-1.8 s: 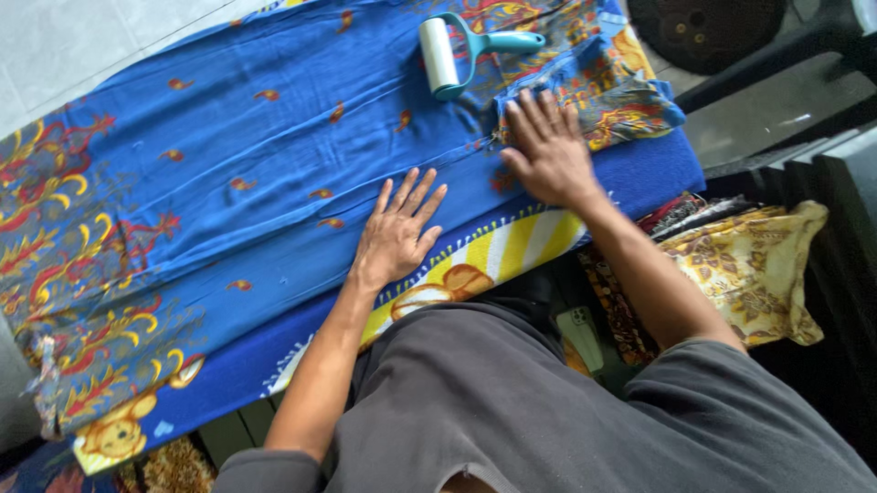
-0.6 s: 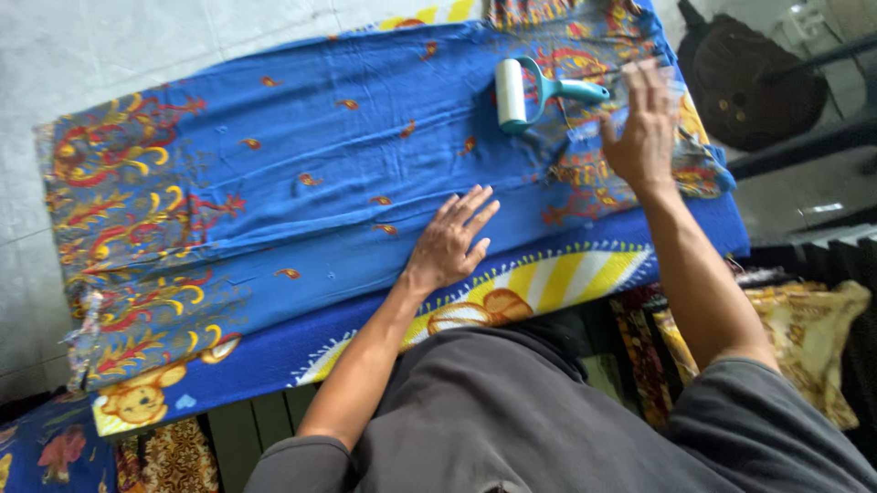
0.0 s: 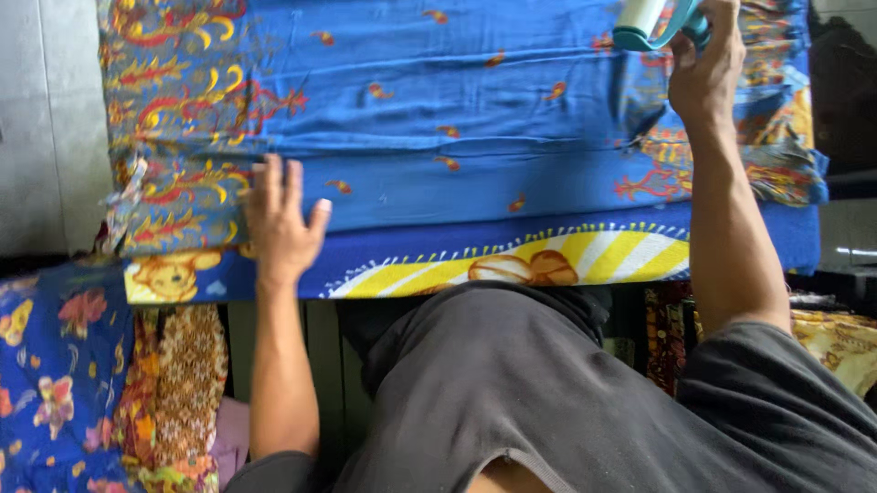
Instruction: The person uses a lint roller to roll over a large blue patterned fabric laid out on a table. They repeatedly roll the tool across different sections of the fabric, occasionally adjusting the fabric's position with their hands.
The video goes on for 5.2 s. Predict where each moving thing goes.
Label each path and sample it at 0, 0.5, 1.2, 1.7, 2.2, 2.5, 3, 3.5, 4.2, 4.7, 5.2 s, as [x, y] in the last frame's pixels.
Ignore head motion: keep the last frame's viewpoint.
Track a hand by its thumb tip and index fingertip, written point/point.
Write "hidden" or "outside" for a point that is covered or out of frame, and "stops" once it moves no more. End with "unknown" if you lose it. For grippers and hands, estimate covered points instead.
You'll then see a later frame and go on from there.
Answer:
teal lint roller: [665, 21] [312, 210] [306, 220] [293, 215] [309, 213] [214, 224] [400, 202] [213, 223] [439, 200] [214, 219] [403, 202]
left hand: [326, 202]/[293, 159] [218, 224]/[174, 194] [158, 237]/[130, 223] [164, 225]/[149, 231] [156, 227]/[147, 232] [162, 224]/[149, 233] [158, 224]/[155, 233] [156, 224]/[156, 233] [156, 220]/[138, 229] stops
right hand: [683, 43]/[701, 18] [323, 226]/[311, 200] [308, 243]/[298, 218] [297, 233]/[286, 209] [311, 228]/[305, 209] [224, 236]/[207, 213] [402, 219]/[388, 193] [223, 236]/[207, 212] [443, 217]/[431, 189] [228, 234]/[216, 208] [415, 218]/[404, 191]

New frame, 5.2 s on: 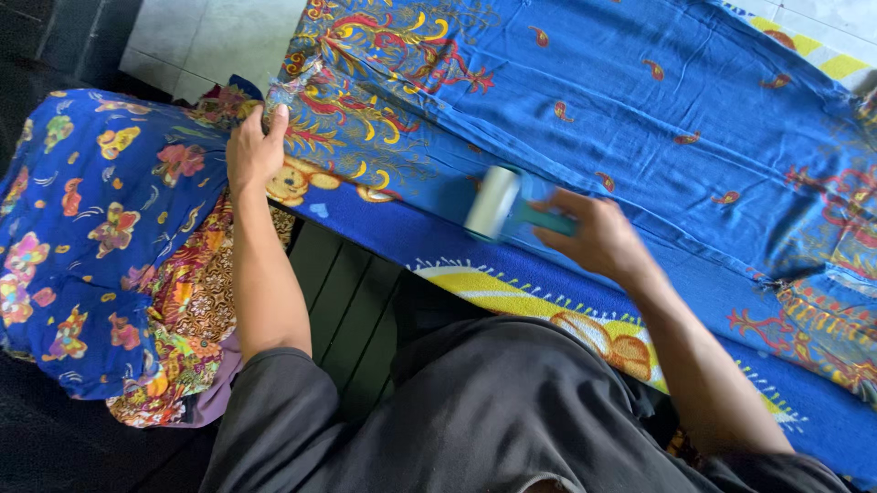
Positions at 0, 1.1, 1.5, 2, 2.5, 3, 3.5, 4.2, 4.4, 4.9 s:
teal lint roller: [513, 208] [483, 191] [471, 187] [357, 142] [486, 193] [347, 134] [491, 197] [396, 163] [466, 192] [345, 137]
right hand: [537, 235]/[537, 204] [508, 216]/[508, 188] [496, 212]/[497, 185] [375, 162]/[375, 132] [509, 222]/[511, 192] [366, 156]/[366, 125] [512, 222]/[514, 195] [418, 188]/[421, 162] [489, 218]/[492, 190] [369, 158]/[368, 130]

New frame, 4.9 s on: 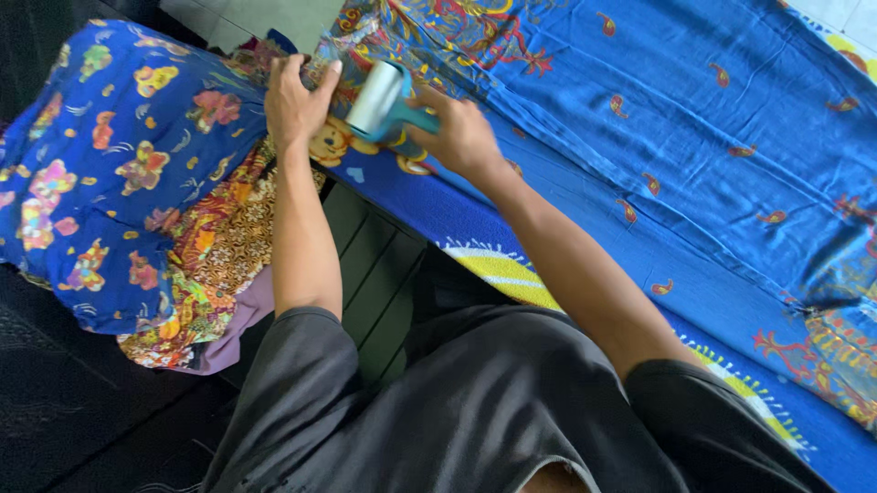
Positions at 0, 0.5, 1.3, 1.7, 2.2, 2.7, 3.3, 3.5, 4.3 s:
teal lint roller: [389, 107] [485, 160] [376, 95] [518, 180] [400, 111] [477, 157] [392, 100] [350, 73] [475, 154]
left hand: [336, 67]/[300, 59] [336, 61]/[303, 55] [330, 60]/[300, 56] [329, 59]/[299, 56] [327, 61]/[297, 54] [322, 58]/[293, 57] [311, 57]/[290, 67] [307, 57]/[287, 61] [347, 68]/[298, 46]
right hand: [410, 133]/[414, 104] [506, 189]/[509, 159] [396, 120]/[399, 90] [538, 210]/[542, 177] [418, 137]/[422, 108] [497, 184]/[502, 157] [403, 127]/[412, 98] [359, 99]/[372, 69] [492, 182]/[499, 154]

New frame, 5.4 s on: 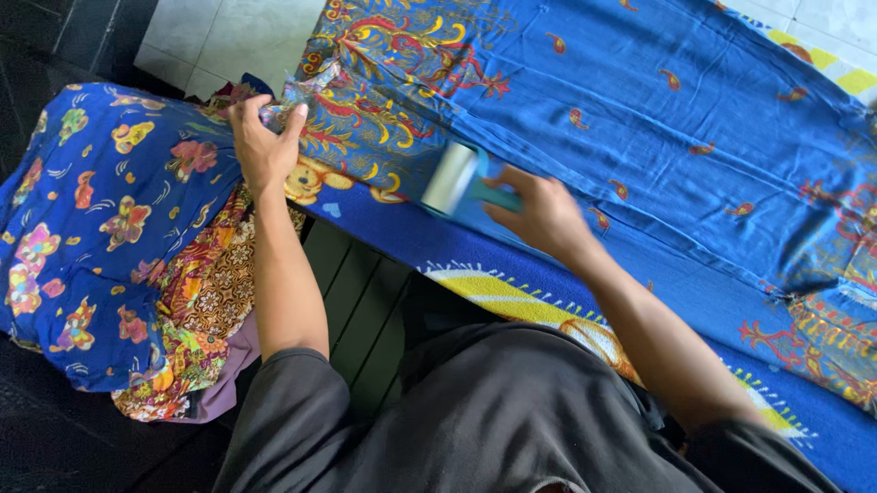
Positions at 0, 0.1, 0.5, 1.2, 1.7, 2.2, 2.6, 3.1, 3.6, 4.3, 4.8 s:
teal lint roller: [467, 185] [422, 164] [360, 139] [459, 180] [363, 146] [500, 198] [347, 134] [485, 191] [380, 146] [509, 199] [354, 135]
right hand: [488, 211]/[490, 183] [441, 188]/[445, 162] [377, 162]/[381, 132] [480, 205]/[484, 178] [381, 167]/[382, 138] [520, 226]/[523, 195] [367, 155]/[369, 124] [506, 217]/[507, 186] [395, 168]/[403, 140] [530, 227]/[533, 195] [371, 156]/[374, 126]

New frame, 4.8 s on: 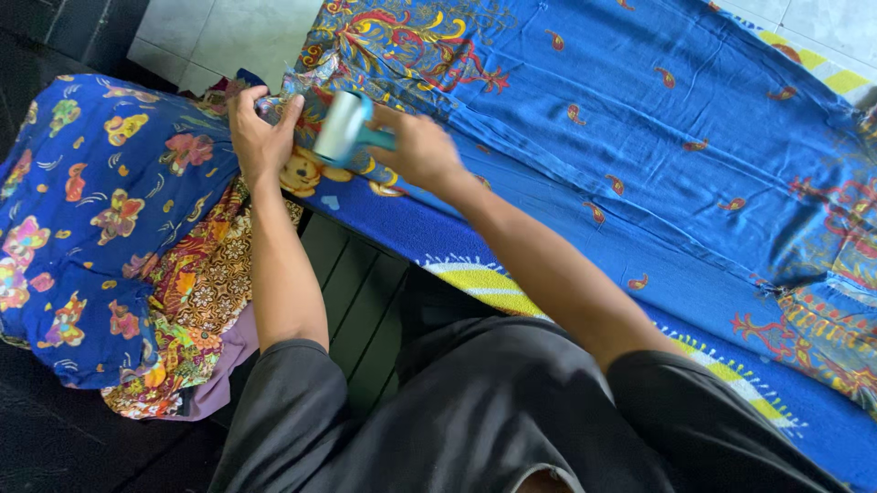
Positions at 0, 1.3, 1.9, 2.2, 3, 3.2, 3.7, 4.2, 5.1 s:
teal lint roller: [352, 131] [340, 127] [481, 188] [352, 128] [441, 120] [384, 85] [483, 148] [373, 74] [353, 62]
right hand: [369, 154]/[372, 123] [360, 149]/[362, 119] [502, 215]/[506, 187] [368, 150]/[371, 117] [460, 141]/[467, 112] [400, 108]/[407, 79] [498, 170]/[507, 142] [389, 97]/[394, 66] [370, 87]/[376, 56]

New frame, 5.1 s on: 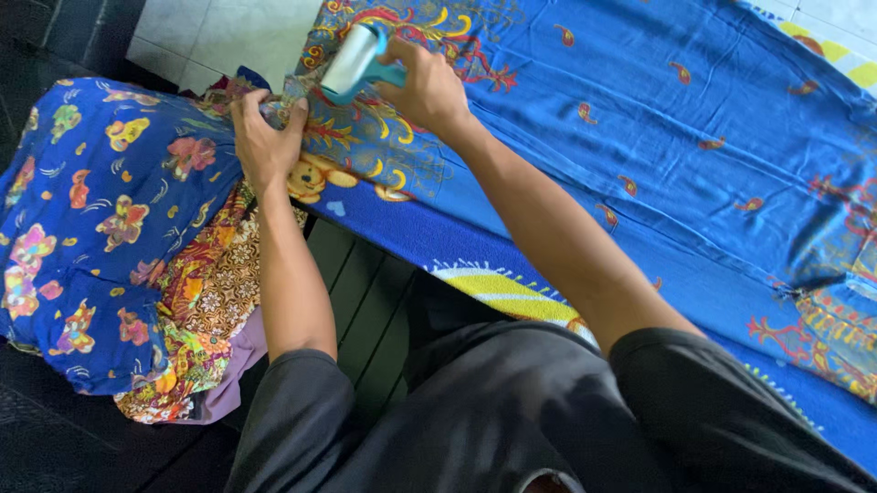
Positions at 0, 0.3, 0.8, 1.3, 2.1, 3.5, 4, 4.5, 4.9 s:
teal lint roller: [362, 66] [387, 87] [436, 111] [398, 89] [360, 60] [496, 152] [484, 147] [404, 93] [428, 102]
left hand: [305, 103]/[264, 93] [301, 109]/[268, 80] [300, 103]/[266, 78] [298, 106]/[272, 82] [290, 101]/[268, 80] [347, 35]/[341, 35] [372, 98]/[369, 51] [343, 78]/[353, 44] [339, 75]/[349, 42]
right hand: [379, 91]/[385, 59] [407, 111]/[412, 74] [455, 138]/[466, 110] [414, 115]/[424, 83] [379, 88]/[387, 56] [513, 179]/[521, 149] [497, 171]/[503, 144] [416, 114]/[424, 85] [441, 123]/[449, 96]

